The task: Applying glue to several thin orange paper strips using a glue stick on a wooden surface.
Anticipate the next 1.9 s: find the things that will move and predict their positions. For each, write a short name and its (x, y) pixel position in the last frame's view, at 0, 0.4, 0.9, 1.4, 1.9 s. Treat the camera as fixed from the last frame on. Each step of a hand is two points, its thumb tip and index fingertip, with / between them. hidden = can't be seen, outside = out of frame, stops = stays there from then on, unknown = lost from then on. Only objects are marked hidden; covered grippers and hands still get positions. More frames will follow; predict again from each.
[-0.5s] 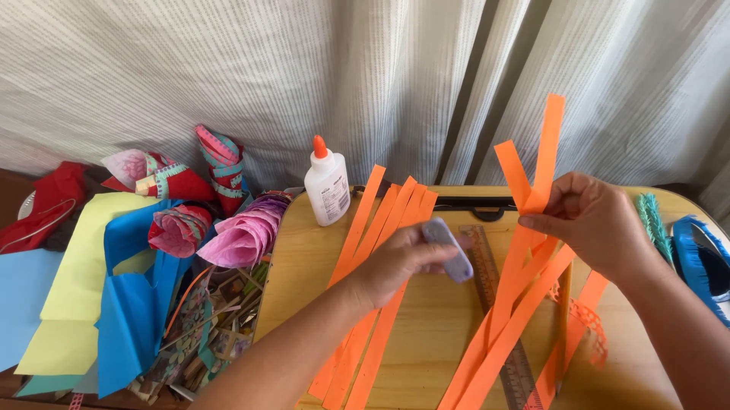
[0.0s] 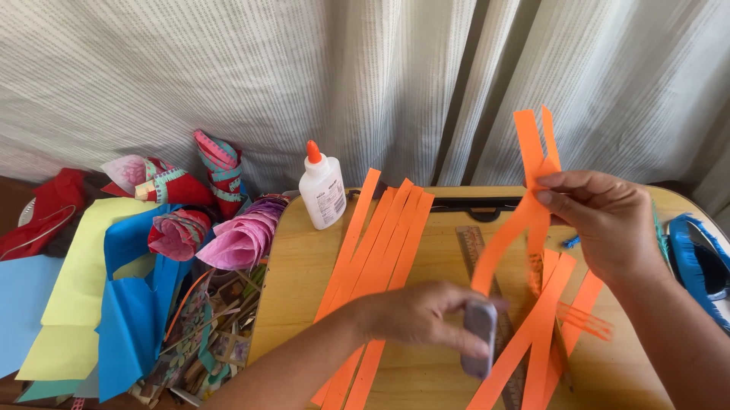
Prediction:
gray-lavender oblong craft tool: (479, 338) (420, 283) (388, 315) (432, 280) (435, 247)
pair of orange paper strips (one plain, one hole-punched): (529, 219) (522, 202) (465, 241) (467, 255) (468, 268)
left hand: (484, 351)/(505, 319) (422, 293)/(439, 287) (385, 331)/(404, 319) (440, 288)/(441, 279) (440, 247)/(440, 250)
right hand: (543, 196)/(546, 180) (541, 206)/(524, 173) (480, 249)/(470, 217) (476, 257)/(469, 224) (477, 266)/(460, 248)

